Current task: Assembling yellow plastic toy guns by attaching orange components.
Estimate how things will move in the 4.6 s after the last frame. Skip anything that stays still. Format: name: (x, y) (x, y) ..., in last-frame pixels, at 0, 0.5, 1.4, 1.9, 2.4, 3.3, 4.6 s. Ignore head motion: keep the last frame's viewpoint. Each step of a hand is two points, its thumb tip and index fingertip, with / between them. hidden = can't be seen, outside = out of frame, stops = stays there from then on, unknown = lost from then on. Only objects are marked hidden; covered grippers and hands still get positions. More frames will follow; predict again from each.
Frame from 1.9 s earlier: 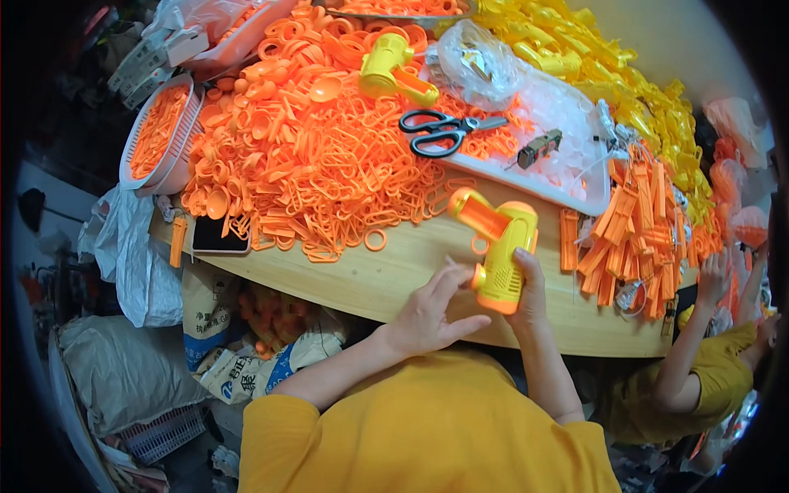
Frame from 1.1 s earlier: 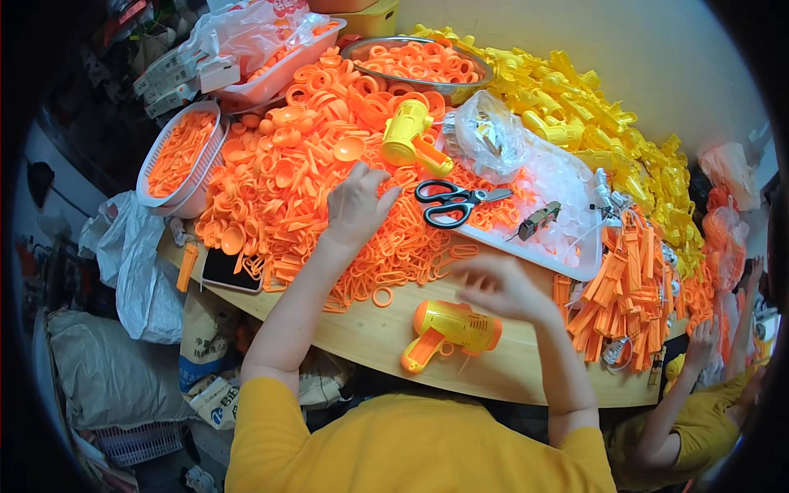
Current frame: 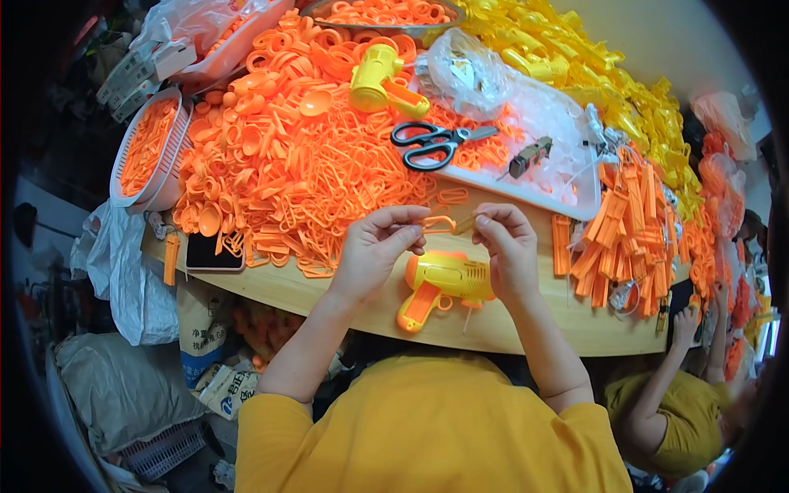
yellow toy gun with orange trim: (446, 279) (446, 279) (446, 279) (446, 279) (450, 280) (445, 281) (461, 294)
orange oval plastic frame: (436, 224) (461, 264) (461, 273) (451, 279) (449, 275) (442, 279) hidden
small printed label plate: (466, 224) (466, 259) (461, 274) (450, 277) (450, 276) (443, 279) hidden
left hand: (417, 228)/(423, 212) (436, 264)/(443, 250) (438, 273)/(446, 262) (446, 281)/(456, 271) (435, 284)/(443, 272) (430, 282)/(429, 259) (382, 207)/(379, 201)
right hand: (482, 220)/(482, 212) (486, 261)/(484, 248) (486, 274)/(488, 265) (461, 304)/(480, 294) (469, 281)/(471, 263) (462, 287)/(487, 259) (481, 74)/(483, 67)

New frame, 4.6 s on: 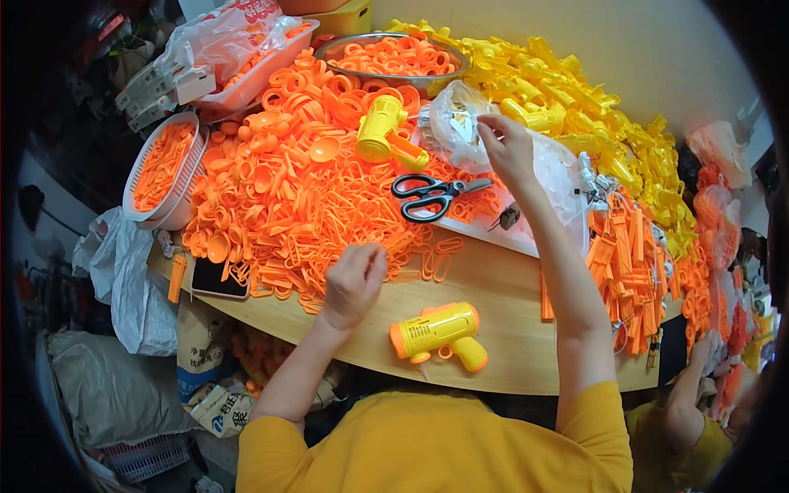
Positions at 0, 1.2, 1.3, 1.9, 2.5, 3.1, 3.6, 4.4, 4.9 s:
orange oval plastic frame: hidden (421, 262) (428, 270) (458, 312) (459, 312) (460, 315) (447, 314) (444, 322) (442, 327)
small printed label plate: hidden (465, 273) (465, 277) (462, 307) (459, 311) (460, 316) (448, 312) (444, 322) (442, 327)
left hand: (378, 253)/(375, 248) (396, 266)/(398, 252) (404, 277)/(408, 262) (434, 311)/(439, 298) (434, 312)/(439, 302) (437, 313)/(437, 304) (445, 318)/(451, 299) (439, 334)/(449, 319) (427, 330)/(430, 308)
right hand: (476, 128)/(478, 120) (484, 263)/(484, 254) (483, 272)/(482, 264) (478, 308)/(480, 297) (481, 316)/(479, 303) (480, 321)/(484, 310) (458, 344)/(480, 323) (459, 320)/(461, 305) (456, 321)/(461, 307)

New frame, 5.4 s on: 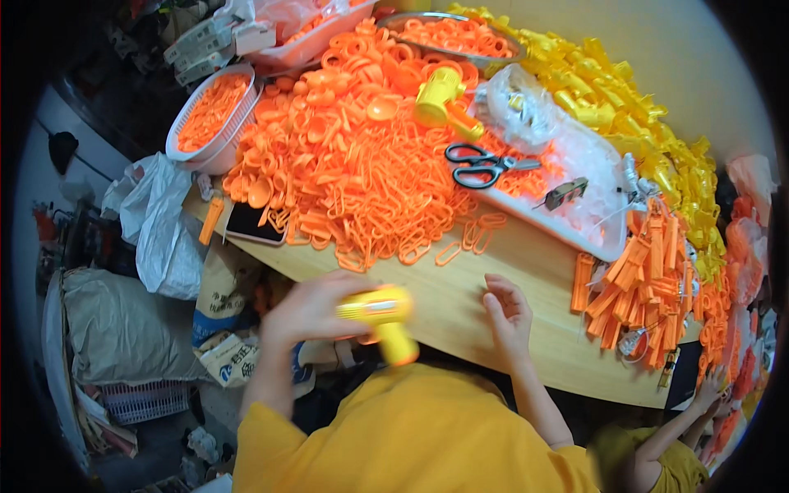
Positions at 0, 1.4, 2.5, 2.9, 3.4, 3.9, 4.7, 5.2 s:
yellow toy gun body: (441, 99) (500, 279) (513, 302) (519, 317) (540, 321) (556, 330) (508, 346) (497, 348)
orange muzzle ring: hidden hidden hidden (416, 66) (464, 291) (478, 287) (495, 309) (477, 317)
left hand: (368, 334)/(375, 290) (491, 259)/(494, 253) (427, 98)/(429, 76) (430, 85)/(426, 61) (467, 306)/(460, 294) (476, 301)/(482, 278) (492, 324)/(510, 292) (483, 330)/(498, 313)
right hand: (488, 298)/(491, 286) (541, 275)/(491, 230) (530, 293)/(517, 272) (538, 306)/(527, 282) (560, 311)/(548, 286) (574, 319)/(565, 298) (489, 347)/(490, 314) (469, 355)/(471, 323)

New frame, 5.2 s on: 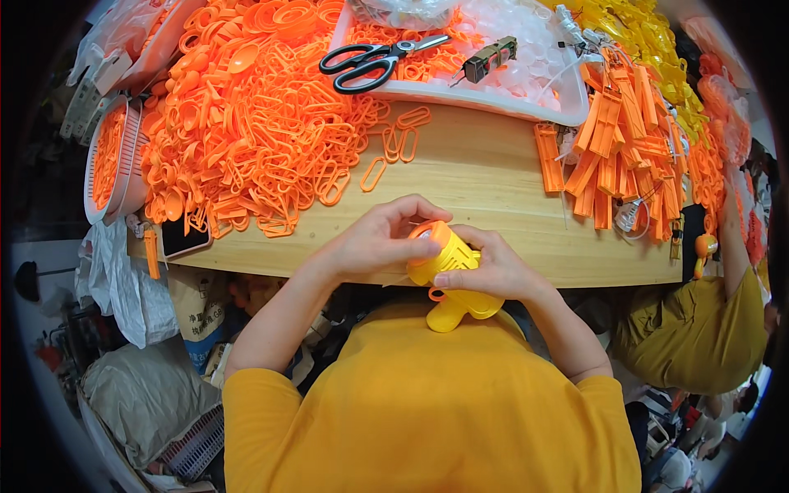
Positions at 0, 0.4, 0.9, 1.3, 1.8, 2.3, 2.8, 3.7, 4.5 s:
yellow toy gun body: (460, 274) (449, 297) (440, 297) (434, 226) (437, 209) (439, 218) (485, 228) (501, 244) (438, 285)
orange muzzle ring: (429, 239) (418, 281) (415, 283) hidden hidden hidden hidden hidden hidden
round orange dome cap: (243, 57) (243, 57) (243, 57) (243, 57) (243, 57) (335, 82) (437, 186) (442, 220) (416, 237)
left hand: (439, 254)/(455, 225) (429, 259)/(455, 252) (424, 263)/(453, 244) (386, 154)/(414, 155) (285, 73)/(275, 56) (319, 95)/(324, 87) (400, 196)/(398, 176) (408, 232)/(407, 223) (388, 217)/(382, 234)
right hand: (435, 286)/(429, 245) (429, 311)/(420, 271) (421, 311)/(409, 266) (452, 207)/(435, 188) (429, 250)/(442, 186) (430, 248)/(425, 174) (521, 220)/(464, 177) (543, 232)/(473, 211) (444, 290)/(430, 260)

